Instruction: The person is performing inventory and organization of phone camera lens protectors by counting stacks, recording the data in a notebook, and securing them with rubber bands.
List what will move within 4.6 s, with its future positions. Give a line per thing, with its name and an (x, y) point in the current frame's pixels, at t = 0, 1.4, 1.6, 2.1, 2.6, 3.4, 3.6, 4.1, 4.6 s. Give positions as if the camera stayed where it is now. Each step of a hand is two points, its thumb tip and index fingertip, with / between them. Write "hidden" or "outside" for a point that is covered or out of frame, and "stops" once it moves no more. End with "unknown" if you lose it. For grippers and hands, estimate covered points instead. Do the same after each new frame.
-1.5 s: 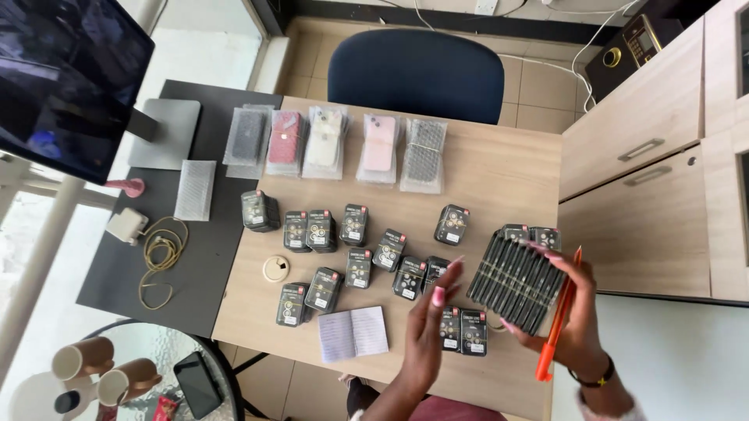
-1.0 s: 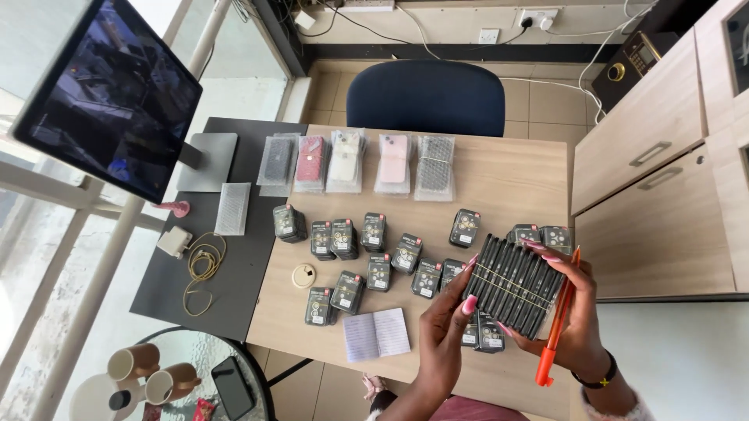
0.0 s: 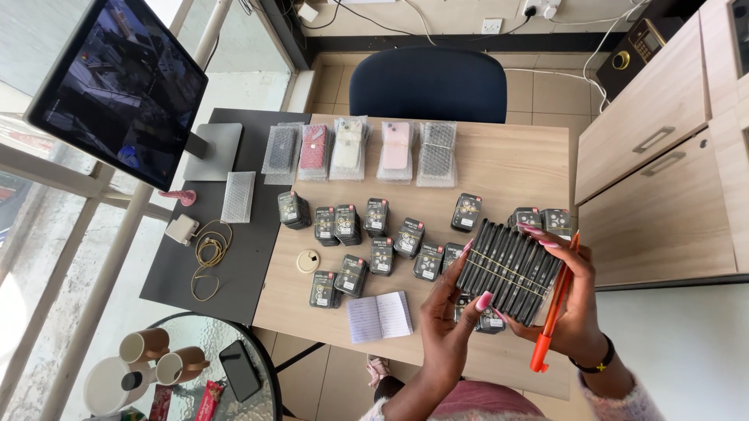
orange pen: (556, 302) (554, 302) (556, 302) (537, 225) (500, 222) (423, 325) (420, 325) (418, 327) (414, 331)
rubber-banded stack of lens protectors: (509, 272) (507, 270) (509, 270) (515, 210) (496, 214) stops
left hand: (486, 296)/(465, 253) (517, 310)/(467, 250) (524, 314)/(469, 251) (457, 318)/(447, 290) (368, 323)/(387, 313) (371, 329)/(383, 323) stops
right hand: (498, 312)/(549, 246) (504, 317)/(549, 246) (506, 320)/(550, 246) (510, 241)/(533, 185) (489, 235)/(498, 190) (391, 314)/(401, 315) (390, 313)/(398, 314) stops

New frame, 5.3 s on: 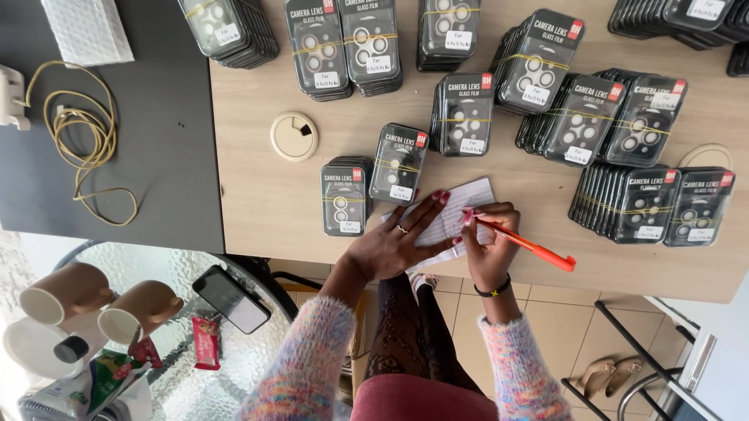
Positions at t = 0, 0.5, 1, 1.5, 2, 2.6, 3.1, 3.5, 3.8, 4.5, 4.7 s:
orange pen: (524, 243) (526, 242) (538, 229) outside outside outside hidden outside outside hidden hidden
small lined notebook: (445, 222) (443, 223) (450, 220) (452, 234) (454, 240) stops
rubber-banded stack of lens protectors: (740, 61) (740, 61) (740, 61) (740, 61) outside outside hidden outside outside hidden hidden
left hand: (431, 246)/(458, 241) (431, 246)/(460, 241) (434, 251)/(461, 244) (428, 263)/(472, 242) (513, 286)/(504, 261) outside unknown
right hand: (466, 215)/(479, 216) (467, 214)/(481, 216) (470, 220)/(485, 220) outside outside unknown

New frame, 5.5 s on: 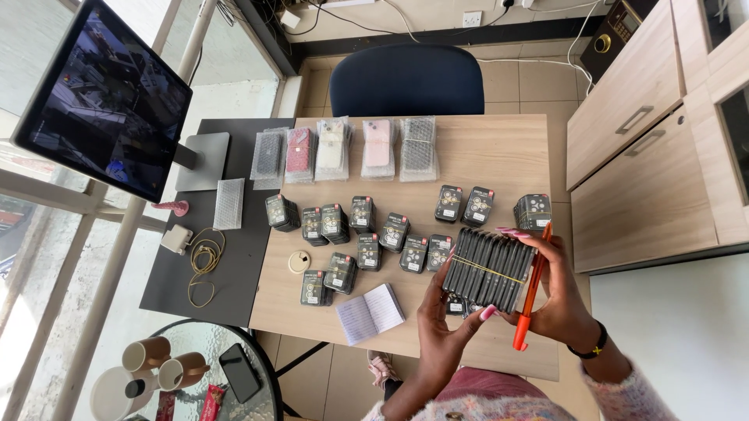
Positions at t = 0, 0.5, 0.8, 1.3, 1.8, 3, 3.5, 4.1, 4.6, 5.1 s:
orange pen: (532, 287) (527, 286) (526, 277) (507, 218) (428, 309) (416, 319) (412, 322) (412, 322) (413, 324) (418, 322)
rubber-banded stack of lens protectors: (488, 270) (483, 268) (487, 260) (501, 222) stops
left hand: (491, 307)/(455, 257) (498, 309)/(451, 254) (487, 310)/(439, 261) (374, 354)/(368, 336) (365, 350)/(379, 327) (364, 333)/(376, 330) (365, 336)/(376, 332) (366, 338)/(376, 334) stops
right hand: (495, 313)/(525, 239) (493, 318)/(521, 239) (492, 307)/(517, 227) (502, 233)/(504, 192) (404, 306)/(397, 309) (389, 313)/(392, 311) (388, 313)/(390, 312) (390, 313)/(390, 312) (391, 314)/(393, 312) (395, 315)/(399, 312)

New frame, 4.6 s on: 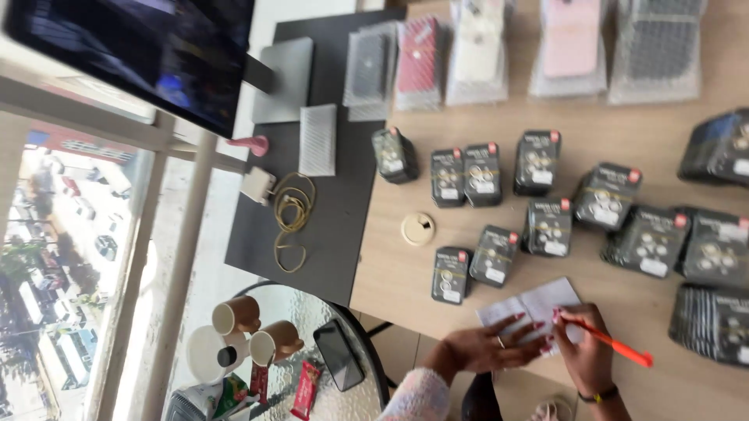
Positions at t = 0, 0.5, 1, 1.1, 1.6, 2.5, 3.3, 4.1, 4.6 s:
orange pen: (606, 340) (608, 335) (616, 333) (612, 332) (591, 311) outside outside outside outside
left hand: (516, 348)/(545, 351) (517, 352)/(546, 351) (517, 352)/(544, 350) (516, 354)/(543, 351) (511, 353)/(540, 341) (593, 386)/(579, 369) outside outside outside
right hand: (560, 317)/(564, 315) (562, 316)/(570, 313) (560, 316)/(567, 313) (559, 317)/(567, 312) (540, 310)/(546, 305) outside outside outside outside

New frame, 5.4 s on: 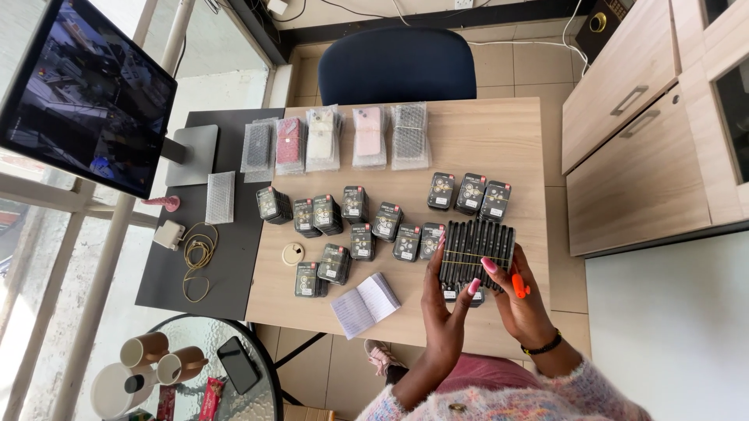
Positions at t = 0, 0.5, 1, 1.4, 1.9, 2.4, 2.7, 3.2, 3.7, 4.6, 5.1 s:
orange pen: (517, 283) (520, 284) (517, 284) (516, 280) (569, 214) (568, 208) (534, 265) (416, 292) stops
rubber-banded stack of lens protectors: (476, 254) (474, 256) (472, 254) (472, 254) (568, 216) (546, 212) stops
left hand: (472, 282)/(443, 244) (479, 282)/(444, 242) (489, 286)/(441, 245) (493, 293)/(439, 246) (411, 319)/(406, 308) (377, 336)/(373, 323) (376, 338)/(380, 305) (365, 342)/(375, 313) stops
right hand: (487, 265)/(492, 246) (496, 262)/(494, 250) (497, 260)/(491, 250) (497, 260)/(494, 254) (554, 206)/(574, 220) (560, 196)/(563, 209) (519, 259)/(498, 264) (391, 292)/(397, 289) stops

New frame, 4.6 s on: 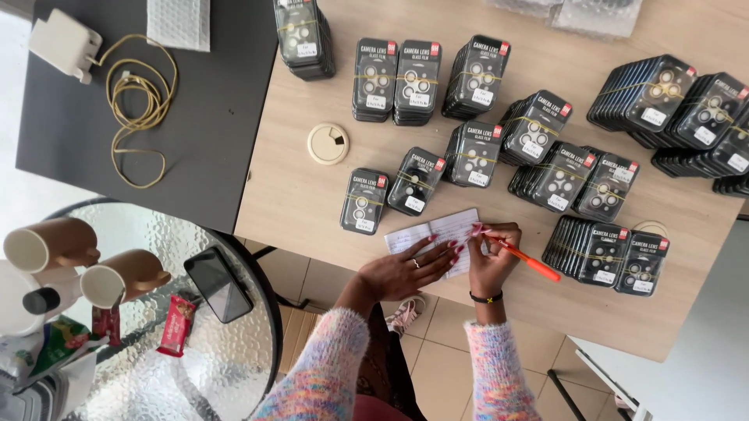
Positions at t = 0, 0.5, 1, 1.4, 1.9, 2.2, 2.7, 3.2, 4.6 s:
orange pen: (522, 256) (523, 258) (523, 254) (539, 252) (525, 316) (615, 351) (650, 314) (642, 309) (508, 277)
left hand: (420, 293)/(453, 266) (421, 295)/(453, 266) (420, 293)/(454, 264) (420, 297)/(445, 247) (418, 296)/(441, 247) (420, 297)/(442, 247) (422, 298)/(446, 246) (435, 302)/(450, 246) (398, 291)/(443, 245)
right hand: (476, 234)/(490, 233) (478, 233)/(491, 234) (479, 231)/(494, 233) (493, 231)/(505, 237) (499, 296)/(490, 302) (643, 321)/(649, 316) (651, 286)/(665, 286) (643, 288)/(660, 287) (461, 253)/(472, 255)

